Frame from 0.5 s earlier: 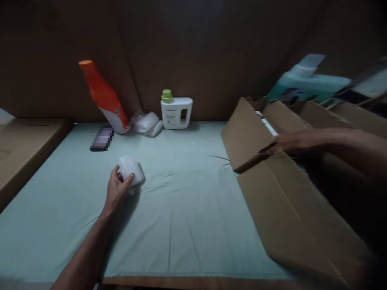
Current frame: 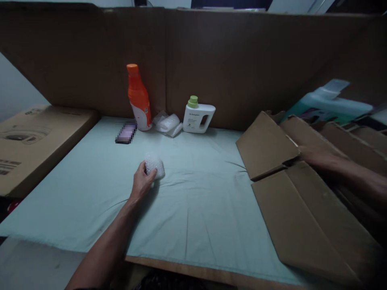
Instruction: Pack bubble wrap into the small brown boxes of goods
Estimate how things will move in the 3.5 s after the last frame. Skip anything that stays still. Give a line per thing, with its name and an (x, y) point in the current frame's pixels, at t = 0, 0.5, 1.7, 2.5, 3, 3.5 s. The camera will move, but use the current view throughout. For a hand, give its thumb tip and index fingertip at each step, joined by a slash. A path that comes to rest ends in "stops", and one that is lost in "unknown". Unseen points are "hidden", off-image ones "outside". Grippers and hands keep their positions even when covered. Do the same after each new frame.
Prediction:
small bubble wrap bundle: (155, 167) (155, 159) (154, 141) stops
left hand: (156, 169)/(152, 162) (155, 162)/(151, 153) (136, 136)/(120, 127) (132, 137)/(117, 128) stops

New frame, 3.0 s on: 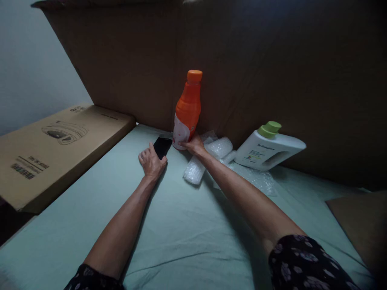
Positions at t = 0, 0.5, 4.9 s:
black smartphone: (161, 147) (161, 147) (156, 160)
orange bottle: (187, 111) (223, 159) (223, 159)
left hand: (162, 157)/(150, 143) (162, 157)/(149, 143) (256, 172)/(241, 139)
right hand: (179, 143)/(187, 133) (185, 152)/(190, 138) unknown

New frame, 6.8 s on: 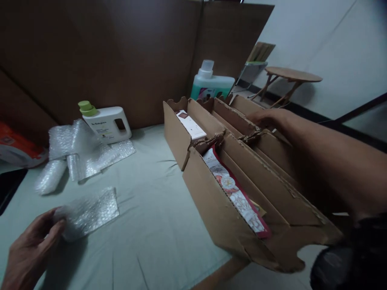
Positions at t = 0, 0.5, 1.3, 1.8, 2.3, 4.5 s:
small brown box with red-and-white packet: (242, 205) (242, 205) (242, 205) (242, 205) (242, 205) (115, 240)
flat bubble wrap piece: (151, 202) (72, 225) (67, 180) (74, 175) (46, 180) (46, 180)

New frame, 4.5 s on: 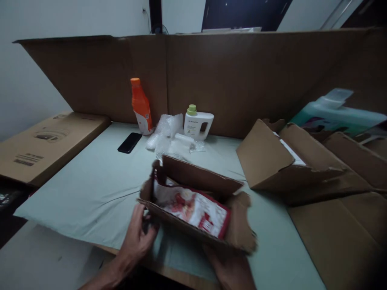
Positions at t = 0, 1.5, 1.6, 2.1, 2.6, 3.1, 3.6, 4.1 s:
small brown box with red-and-white packet: (195, 208) (152, 188) (151, 182) (166, 158) stops
bubble wrap strip: hidden (216, 194) (216, 194) (214, 213) (212, 232) (155, 231) (151, 228) (158, 219)
left hand: (154, 223)/(153, 205) (124, 207)/(121, 206) (128, 205)/(124, 205) (147, 180)/(145, 174) (151, 241)/(157, 228) (154, 217)/(146, 196) (139, 229)/(145, 217) (148, 230)/(151, 206)
right hand: (207, 244)/(209, 226) (227, 196)/(223, 185) (199, 214)/(199, 189) (197, 185)/(198, 173) (219, 231)/(224, 238) (193, 266)/(190, 249) (171, 267)/(156, 259) (169, 251)/(165, 234)

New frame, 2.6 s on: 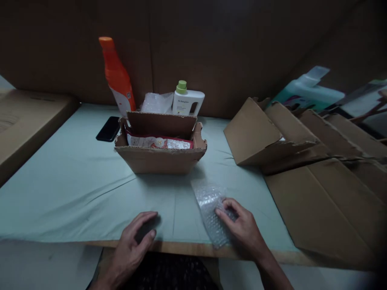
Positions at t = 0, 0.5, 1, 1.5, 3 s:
bubble wrap strip: (212, 209) (158, 219) (156, 218) (161, 207) (212, 166)
left hand: (154, 228)/(157, 215) (154, 205)/(140, 185) (140, 221)/(144, 206) (148, 218)/(148, 195) (135, 160)/(137, 140)
right hand: (217, 207)/(221, 211) (196, 240)/(192, 227) (176, 246)/(162, 243) (173, 233)/(168, 220) (226, 177)/(223, 167)

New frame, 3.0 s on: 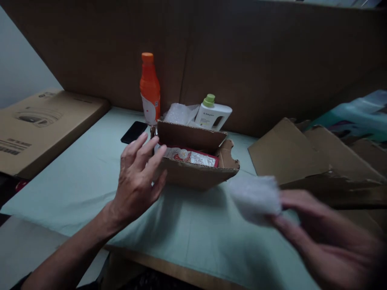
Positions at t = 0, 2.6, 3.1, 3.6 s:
small brown box with red-and-white packet: (193, 159) (114, 168) (22, 115) (75, 87)
bubble wrap strip: (255, 198) (118, 175) hidden hidden
right hand: (268, 212)/(266, 201) (137, 171)/(143, 159) (63, 118)/(71, 100) (86, 115)/(92, 101)

